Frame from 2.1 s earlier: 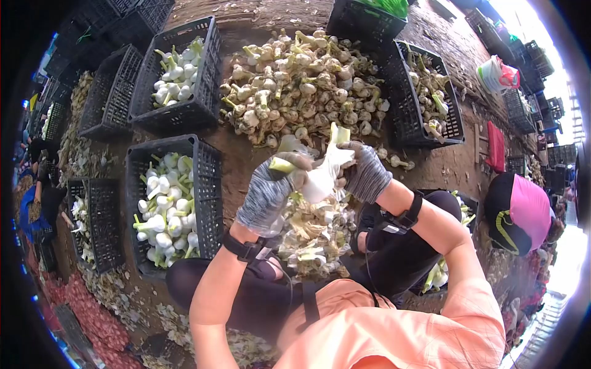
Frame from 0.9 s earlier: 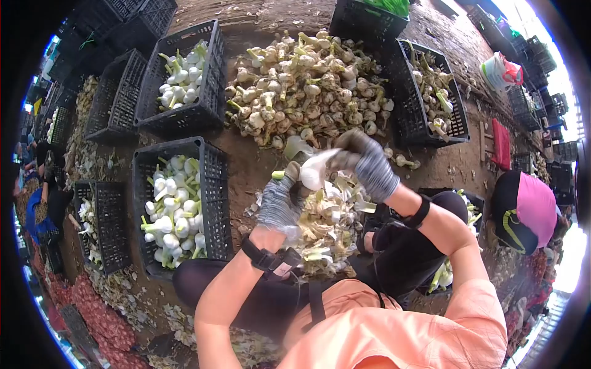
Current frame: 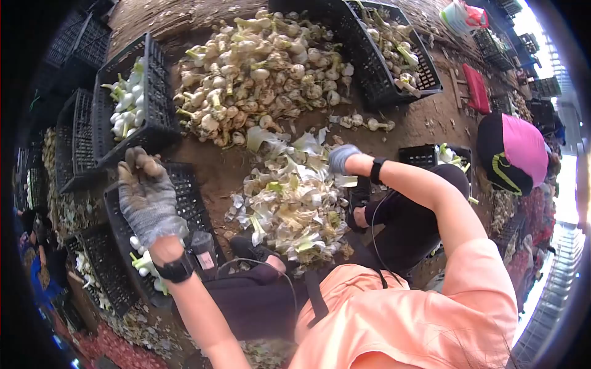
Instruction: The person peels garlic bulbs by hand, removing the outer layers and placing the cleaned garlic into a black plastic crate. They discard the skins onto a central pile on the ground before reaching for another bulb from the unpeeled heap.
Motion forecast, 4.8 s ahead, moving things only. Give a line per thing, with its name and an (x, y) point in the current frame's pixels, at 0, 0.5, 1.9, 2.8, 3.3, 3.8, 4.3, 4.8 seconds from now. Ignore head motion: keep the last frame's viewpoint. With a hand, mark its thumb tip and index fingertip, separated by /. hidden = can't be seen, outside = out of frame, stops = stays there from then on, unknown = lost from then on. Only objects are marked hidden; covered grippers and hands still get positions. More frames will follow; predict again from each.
garlic bulb: (346, 122) (328, 118) (248, 224) (233, 226) (259, 221) (263, 212) (275, 217) (258, 196)
left hand: (121, 169)/(133, 151) (236, 161)/(238, 155) (252, 179)/(275, 172) (250, 165)/(259, 168) (273, 188)/(271, 179) (275, 182)/(277, 169) (278, 185)/(282, 172) (248, 173)/(254, 162)
right hand: (335, 169)/(338, 165) (333, 126)/(333, 117) (297, 171)/(289, 158) (299, 191)/(288, 180) (311, 148)/(298, 155) (293, 172)/(298, 154) (299, 178)/(295, 157) (327, 209)/(318, 210)

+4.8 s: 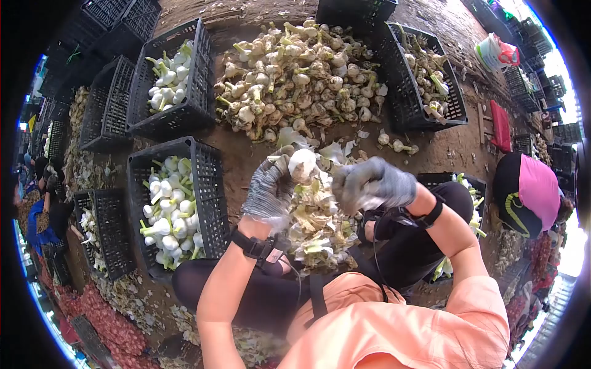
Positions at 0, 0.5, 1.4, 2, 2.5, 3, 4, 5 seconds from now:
garlic bulb: (302, 164) (310, 166) (295, 159) (292, 166) (286, 167) hidden hidden hidden
garlic bulb: (383, 139) (383, 139) (383, 139) (383, 139) (383, 139) (383, 139) (310, 161) (305, 183)
left hand: (282, 160)/(289, 152) (289, 162)/(295, 155) (277, 161)/(284, 158) (276, 159)/(280, 168) (270, 157)/(269, 173) (182, 177)/(159, 164) (320, 173)/(312, 150) (286, 153)/(309, 176)
right hand: (350, 200)/(341, 202) (321, 157)/(323, 155) (334, 161)/(335, 155) (325, 176)/(328, 170) (314, 170)/(320, 164) (385, 149)/(391, 147) (330, 161)/(326, 148) (327, 193)/(320, 184)

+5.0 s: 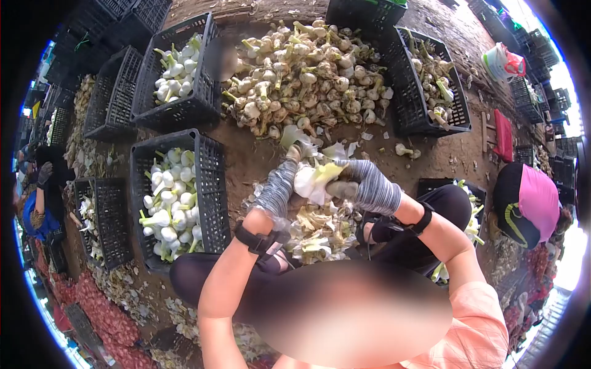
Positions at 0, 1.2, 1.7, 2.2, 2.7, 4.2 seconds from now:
garlic bulb: (307, 181) (314, 167) (314, 175) (307, 170) (293, 154) hidden
left hand: (290, 149)/(312, 173) (315, 171)/(306, 153) (309, 167)/(312, 162) (295, 161)/(302, 154) (277, 152)/(284, 152) (200, 154)/(177, 141)
right hand: (329, 191)/(323, 181) (341, 166)/(335, 156) (339, 153)/(334, 153) (326, 177)/(322, 177) (327, 169)/(329, 155) (390, 161)/(394, 165)

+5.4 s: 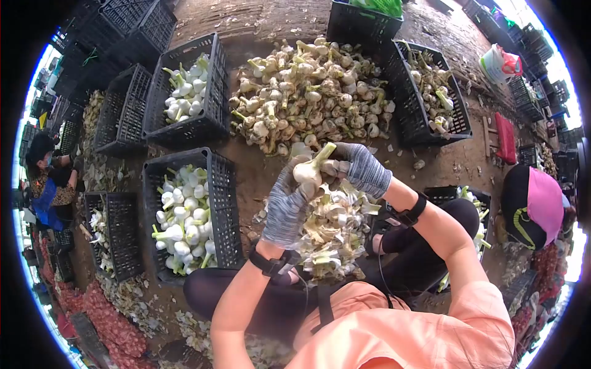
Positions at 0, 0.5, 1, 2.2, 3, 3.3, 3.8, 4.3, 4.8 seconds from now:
garlic bulb: (307, 173) (313, 183) (314, 176) (318, 182) (324, 189) (299, 164) (317, 173) (310, 171) (300, 174)
left hand: (316, 186)/(305, 159) (329, 201)/(309, 165) (323, 191)/(309, 160) (315, 180)/(311, 167) (315, 189)/(315, 175) (284, 166)/(289, 157) (306, 175)/(303, 167) (300, 176)/(296, 168) (290, 171)/(290, 171)
right hand: (326, 162)/(319, 160) (328, 170)/(326, 165) (332, 166)/(326, 160) (330, 180)/(326, 169) (345, 157)/(337, 154) (343, 201)/(330, 194) (330, 164)/(325, 165) (327, 168)/(326, 163) (326, 168)/(320, 161)

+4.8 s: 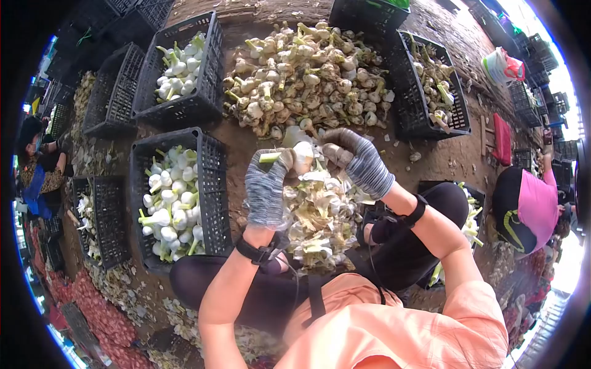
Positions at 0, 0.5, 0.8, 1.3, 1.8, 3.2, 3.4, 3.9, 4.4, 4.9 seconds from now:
garlic bulb: (301, 157) (309, 170) (293, 162) (298, 169) (174, 144) hidden hidden hidden hidden hidden
garlic bulb: hidden hidden hidden hidden hidden (311, 157) (308, 165) (281, 159) (298, 160) (299, 162)
left hand: (287, 154)/(287, 154) (297, 163)/(297, 166) (277, 149)/(285, 161) (285, 157)/(288, 173) (154, 149)/(159, 149) (327, 179)/(302, 141) (307, 174)/(306, 151) (258, 147)/(288, 145) (307, 160)/(300, 145) (284, 156)/(302, 144)
right hand: (326, 152)/(320, 144) (334, 184)/(321, 178) (336, 203)/(328, 194) (314, 177)/(317, 165) (372, 169)/(375, 168) (328, 148)/(323, 148) (333, 160)/(326, 152) (326, 177)/(327, 164) (322, 157)/(320, 144) (324, 166)/(318, 138)

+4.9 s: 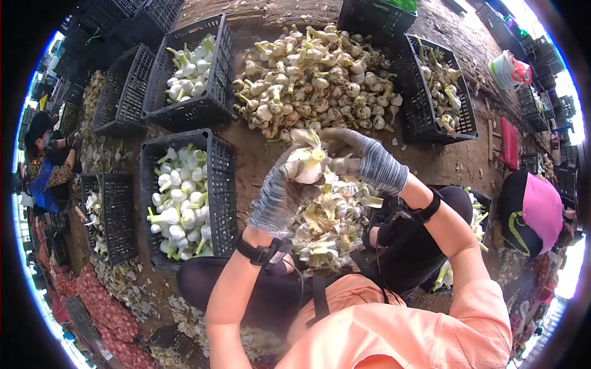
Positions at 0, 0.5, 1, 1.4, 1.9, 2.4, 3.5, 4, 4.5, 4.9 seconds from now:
garlic bulb: (307, 165) (323, 176) (326, 173) (325, 171) (327, 172) (328, 167) (330, 170) (331, 171) (319, 165) (312, 169)
left hand: (292, 159)/(309, 147) (325, 191)/(323, 152) (306, 175)/(320, 152) (309, 174)/(317, 152) (329, 193)/(315, 148) (326, 175)/(314, 152) (323, 178)/(316, 163) (326, 181)/(320, 165) (308, 170)/(303, 155) (301, 166)/(299, 159)
right hand: (331, 169)/(325, 142) (350, 148)/(344, 138) (342, 155)/(336, 148) (343, 159)/(338, 152) (356, 147)/(351, 142) (337, 168)/(338, 153) (355, 153)/(354, 147) (349, 160)/(345, 154) (350, 169)/(347, 163) (328, 174)/(327, 164)

